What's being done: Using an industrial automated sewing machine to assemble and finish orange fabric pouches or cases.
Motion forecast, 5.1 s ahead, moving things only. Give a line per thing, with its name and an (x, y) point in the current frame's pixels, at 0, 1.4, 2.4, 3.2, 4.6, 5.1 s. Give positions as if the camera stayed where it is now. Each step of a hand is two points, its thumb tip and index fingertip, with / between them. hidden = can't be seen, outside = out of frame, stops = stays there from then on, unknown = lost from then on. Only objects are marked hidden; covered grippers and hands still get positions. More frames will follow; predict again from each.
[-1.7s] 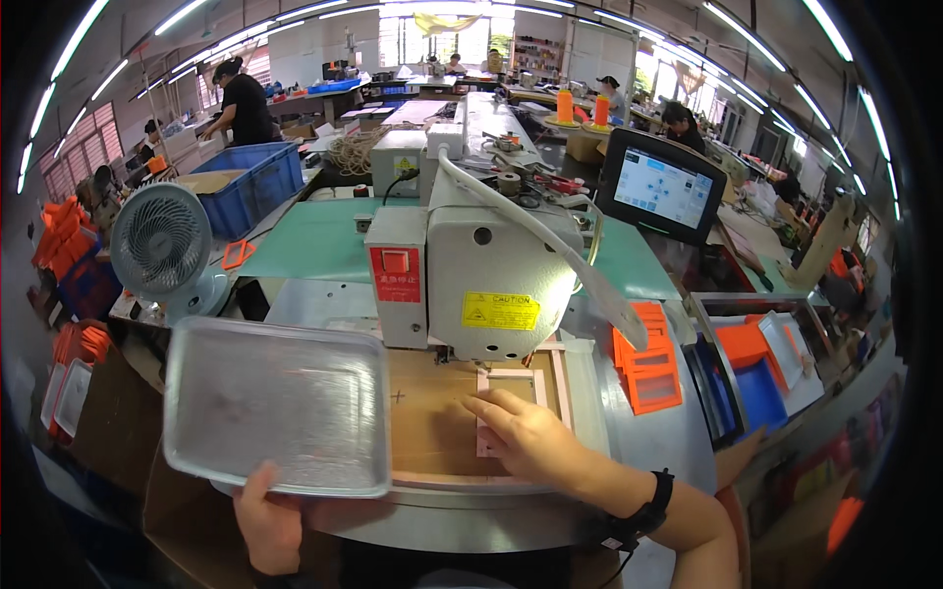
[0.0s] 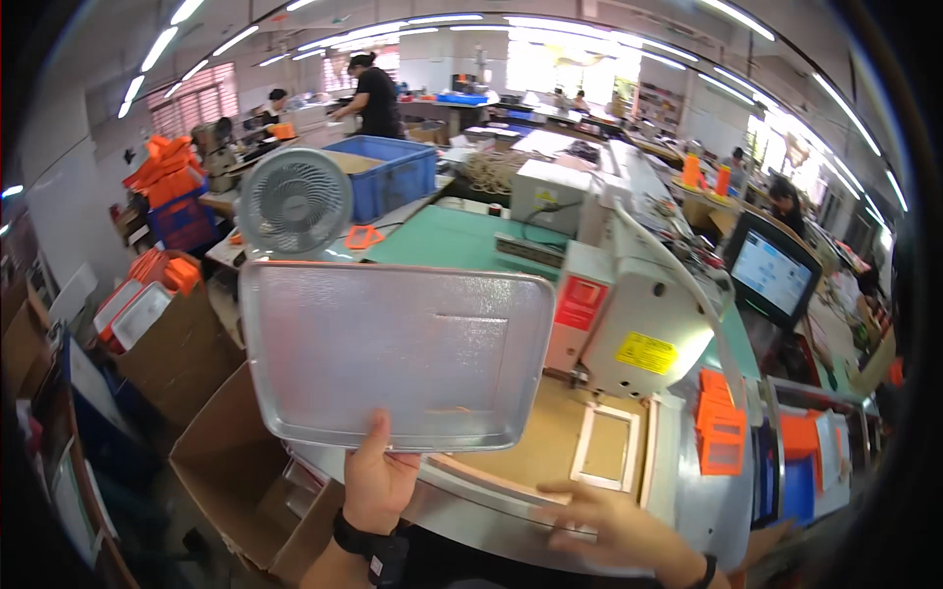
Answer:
orange case shell with silver lining: (395, 355) (258, 387) (290, 431) hidden hidden hidden
orange-framed clear window: (721, 452) (721, 452) (721, 452) (721, 452) (673, 451) (608, 449)
left hand: (379, 413)/(376, 391) (316, 384)/(361, 360) (265, 441)/(233, 447) (519, 490)/(556, 443) (540, 445)/(578, 431) (544, 456)/(581, 437)
right hand: (550, 535)/(541, 522) (616, 523)/(611, 514) (618, 527)/(613, 520) (586, 567)/(585, 553) (700, 465)/(695, 450) (616, 490)/(612, 470)

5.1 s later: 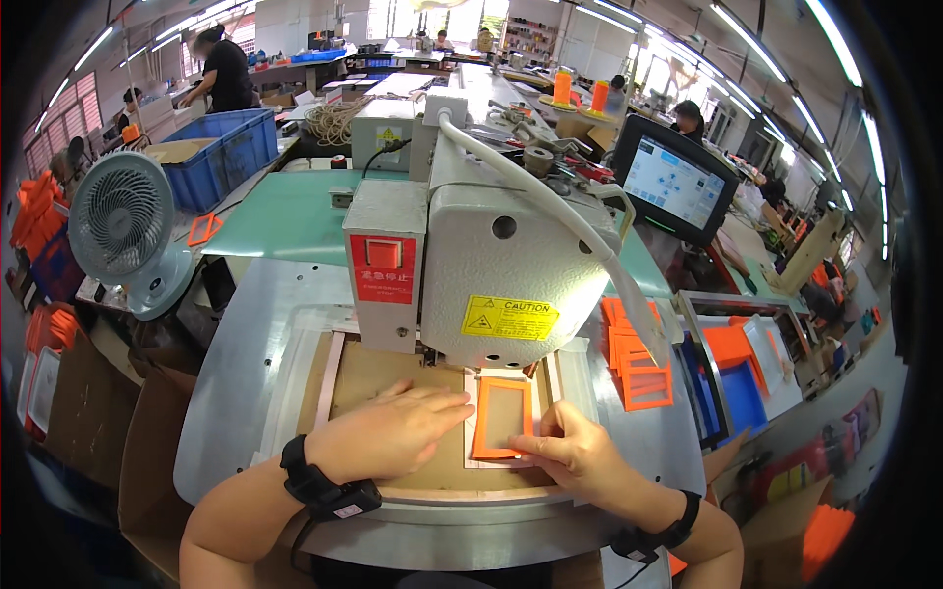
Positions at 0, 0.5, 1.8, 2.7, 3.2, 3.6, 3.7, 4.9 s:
orange case shell with silver lining: (625, 571) (625, 571) (625, 571) (616, 568) (639, 567) (757, 543) (766, 523) (446, 451)
left hand: (428, 442)/(467, 410) (449, 447)/(481, 412) (436, 467)/(487, 458) (380, 453)/(442, 435) (404, 469)/(431, 443) (431, 494)/(482, 471) (447, 522)/(492, 502) (305, 482)/(285, 476)
right hand: (527, 461)/(514, 442) (530, 460)/(519, 438) (531, 457)/(526, 395) outside/(661, 588) (692, 580)/(695, 579) (727, 562)/(712, 549) (737, 541)/(715, 528) (599, 478)/(599, 445)

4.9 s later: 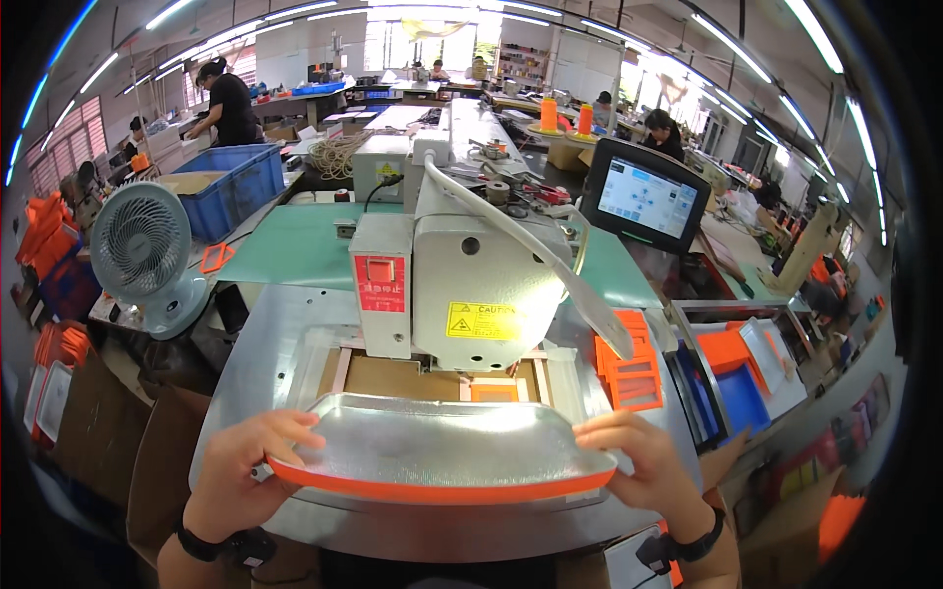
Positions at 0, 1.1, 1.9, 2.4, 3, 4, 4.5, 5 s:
orange case shell with silver lining: (442, 446) (439, 424) (448, 418) (454, 419) (453, 417) (457, 416) (449, 420) (440, 426)
left hand: (316, 473)/(298, 465) (356, 483)/(376, 459) (397, 475)/(432, 394) (408, 463)/(440, 395) (405, 465)/(434, 394) (400, 505)/(435, 401) (423, 501)/(465, 428) (422, 505)/(469, 430)
right hand: (586, 471)/(582, 438) (545, 490)/(541, 453) (543, 482)/(550, 458) (541, 484)/(555, 462) (539, 485)/(549, 459) (545, 467)/(555, 463) (547, 473)/(553, 439) (547, 484)/(550, 440)

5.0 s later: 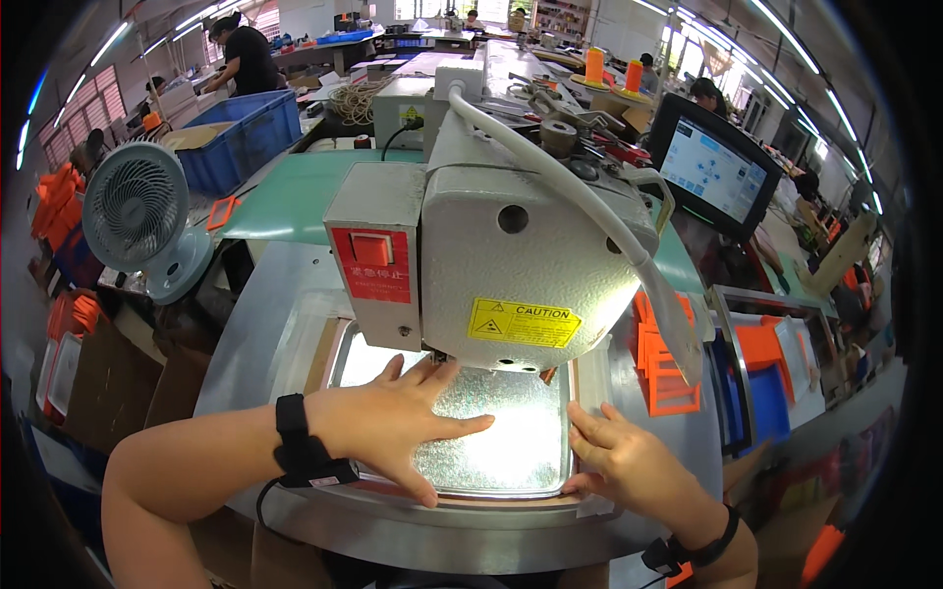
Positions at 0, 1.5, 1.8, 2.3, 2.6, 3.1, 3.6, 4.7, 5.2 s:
orange case shell with silver lining: (454, 417) (422, 391) (429, 384) (467, 393) (486, 399) (484, 385) (459, 415) (343, 417) (185, 416)
left hand: (426, 504)/(486, 422) (389, 472)/(445, 393) (390, 438)/(438, 368) (419, 414)/(432, 359) (434, 425)/(454, 360) (448, 416)/(456, 356) (379, 419)/(375, 350) (376, 533)/(320, 449) (202, 492)/(202, 457)
right hand: (566, 490)/(575, 441) (525, 461)/(532, 407) (531, 430)/(533, 395) (538, 403)/(541, 373) (568, 409)/(577, 379) (568, 399)/(569, 360) (567, 475)/(583, 426) (482, 444)/(475, 412) (457, 465)/(448, 446)

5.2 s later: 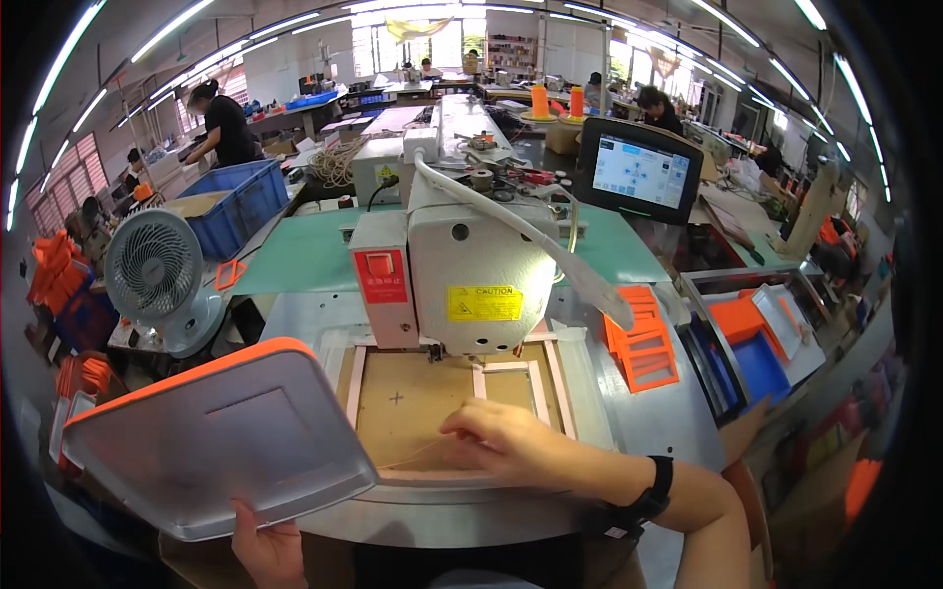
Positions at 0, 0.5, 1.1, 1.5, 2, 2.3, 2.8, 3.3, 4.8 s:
orange case shell with silver lining: (221, 439) (276, 377) (328, 352) (288, 364) (171, 459) (166, 470) (152, 519) (226, 501) hidden
left hand: (240, 506)/(237, 477) (283, 440)/(272, 406) (314, 426)/(312, 396) (287, 430)/(285, 407) (214, 451)/(247, 423) (209, 458)/(240, 426) (169, 524)/(179, 503) (212, 526)/(192, 531) (391, 416)/(395, 366)
right hand: (461, 446)/(452, 430) (512, 374)/(511, 374) (534, 351)/(535, 352) (478, 449)/(474, 439) (529, 513)/(509, 502) (517, 500)/(503, 495) (523, 495)/(510, 491) (527, 493)/(515, 487) (656, 383)/(658, 346)

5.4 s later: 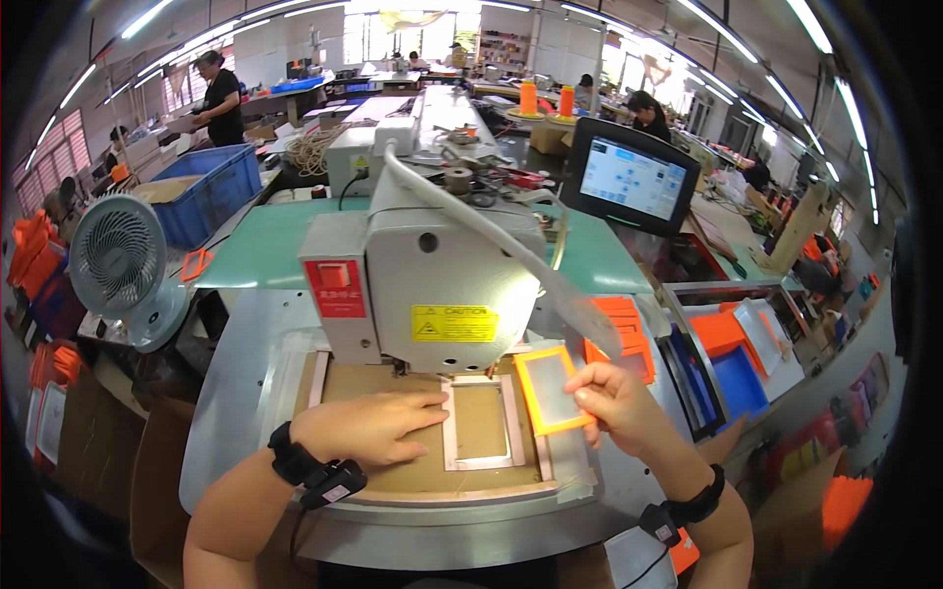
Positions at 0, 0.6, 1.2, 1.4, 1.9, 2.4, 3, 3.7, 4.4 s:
orange-framed clear window: (554, 389) (482, 424) (478, 424) (480, 427) (478, 425) (480, 419) stops
orange case shell with silver lining: (637, 562) (637, 562) (637, 562) (637, 562) (637, 562) (637, 562) (622, 566) (778, 513) (564, 530)
left hand: (422, 452)/(445, 411) (418, 459)/(445, 418) (445, 462)/(467, 421) (444, 464)/(466, 424) (454, 463)/(467, 424) (443, 468)/(462, 421) (398, 461)/(417, 412) (480, 547)/(517, 503) (419, 512)/(456, 476)
right hand: (574, 396)/(566, 391) (498, 439)/(499, 427) (519, 404)/(510, 390) (515, 411)/(509, 400) (517, 460)/(506, 399) (622, 435)/(624, 387) (658, 581)/(668, 575) (742, 544)/(718, 536) (701, 524)/(758, 490)

